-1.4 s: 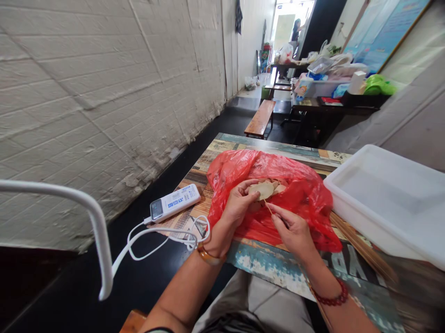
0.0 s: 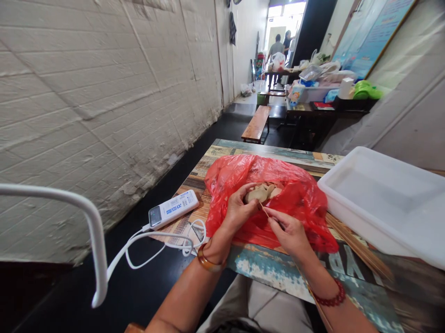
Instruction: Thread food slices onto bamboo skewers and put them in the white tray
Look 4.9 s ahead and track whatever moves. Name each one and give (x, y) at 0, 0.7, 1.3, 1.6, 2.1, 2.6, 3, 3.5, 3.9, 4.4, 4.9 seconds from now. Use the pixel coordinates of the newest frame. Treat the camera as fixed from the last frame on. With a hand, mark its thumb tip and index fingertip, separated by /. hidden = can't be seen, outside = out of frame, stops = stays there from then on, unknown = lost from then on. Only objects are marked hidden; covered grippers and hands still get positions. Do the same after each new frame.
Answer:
left hand: (258, 201)/(258, 185) (260, 201)/(256, 185) (262, 201)/(258, 185) (261, 201)/(256, 186) (262, 204)/(257, 186) (258, 198)/(259, 195) (260, 202)/(259, 202) (258, 199)/(257, 203) (258, 200)/(255, 205) (258, 202)/(255, 206) (260, 201)/(259, 204)

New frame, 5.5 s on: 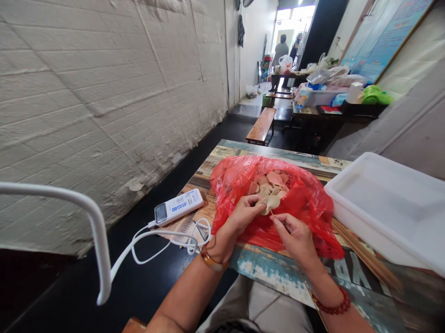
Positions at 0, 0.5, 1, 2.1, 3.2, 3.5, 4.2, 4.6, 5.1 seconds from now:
bamboo skewer: (273, 216) (273, 216) (271, 217) (289, 211) (285, 212) (275, 217) stops
pale round food slice: (272, 203) (273, 204) (270, 203) (284, 196) (280, 198) (268, 205) stops
left hand: (270, 206)/(267, 210) (268, 203)/(270, 207) (268, 204)/(267, 207) (261, 199)/(264, 194) (256, 191)/(252, 189) (258, 193)/(255, 186) (259, 196)/(256, 188) (260, 198)/(258, 190) (260, 199)/(257, 187)
right hand: (274, 219)/(270, 220) (275, 219)/(270, 221) (270, 220)/(268, 225) (288, 214)/(285, 217) (286, 215)/(282, 219) (276, 221)/(273, 224) (272, 222)/(269, 225) stops

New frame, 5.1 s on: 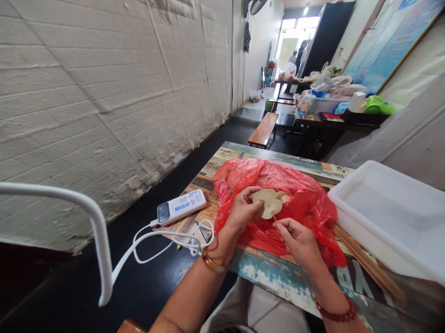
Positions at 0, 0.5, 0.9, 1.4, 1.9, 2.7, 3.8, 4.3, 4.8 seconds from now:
pale round food slice: (265, 196) (267, 197) (268, 195) (267, 197) (270, 198) (266, 200) (270, 200) (275, 200) (265, 195)
left hand: (265, 202)/(262, 190) (267, 204)/(265, 192) (266, 201)/(265, 197) (268, 203)/(266, 197) (268, 201)/(267, 199) (267, 203)/(263, 205) (267, 203)/(266, 207) (266, 197)/(270, 200) unknown

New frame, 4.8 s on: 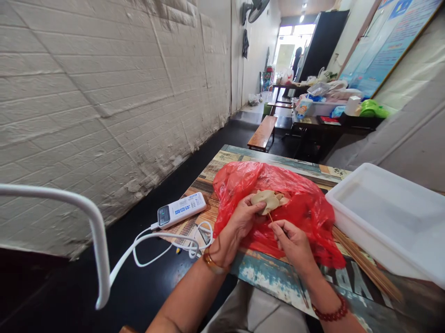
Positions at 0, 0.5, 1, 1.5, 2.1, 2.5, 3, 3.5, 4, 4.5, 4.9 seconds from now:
bamboo skewer: (271, 219) (271, 221) (272, 221) (270, 221) (272, 222) (275, 222) (276, 223) (271, 223) (273, 225) (299, 226) (306, 234)
pale round food slice: (272, 204) (271, 208) (271, 209) (268, 210) (271, 214) (272, 214) (274, 214) (268, 212) (273, 216) (298, 217) (305, 223)
pale round food slice: (264, 197) (264, 199) (265, 197) (265, 198) (269, 204) (272, 204) (273, 203) (266, 201) (271, 206) (294, 206) (302, 211)
right hand: (272, 225)/(269, 229) (271, 224)/(268, 231) (272, 225)/(269, 230) (271, 226)/(268, 232) (272, 225)/(270, 232) (276, 222)/(272, 228) (276, 223)/(272, 229) (272, 226)/(271, 234) (273, 224)/(272, 234) (299, 226)/(295, 233) (307, 233)/(302, 241)

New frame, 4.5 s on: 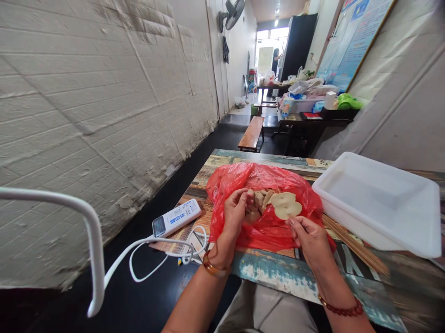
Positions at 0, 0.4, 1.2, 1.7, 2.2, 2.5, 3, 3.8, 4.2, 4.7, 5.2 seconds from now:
bamboo skewer: (290, 219) (296, 226) (294, 224) (292, 224) (288, 216) (275, 213) (270, 221) stops
pale round food slice: (288, 211) (294, 216) (292, 215) (290, 215) (285, 207) (271, 205) (266, 213) stops
pale round food slice: (283, 201) (291, 205) (288, 205) (286, 205) (279, 197) (265, 195) (260, 204) stops
pale round food slice: hidden hidden hidden hidden (255, 192) (249, 191) (251, 189) (247, 186) (248, 186) (249, 186) (252, 188)
left hand: (248, 193)/(249, 191) (259, 197)/(261, 196) unknown
right hand: (289, 219)/(288, 226) (297, 224)/(293, 233) (296, 224)/(290, 230) (293, 222)/(289, 230) (290, 217)/(288, 223) (276, 213)/(275, 221) (271, 221)/(267, 230) stops

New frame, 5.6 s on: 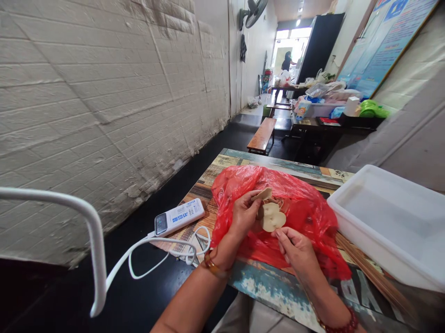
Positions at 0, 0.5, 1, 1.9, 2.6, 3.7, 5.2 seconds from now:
left hand: (263, 200)/(264, 193) (261, 199)/(259, 190) (262, 200)/(260, 192) (255, 196)/(255, 195) (256, 199)/(256, 197) (259, 200)/(256, 191) (260, 197)/(270, 199)

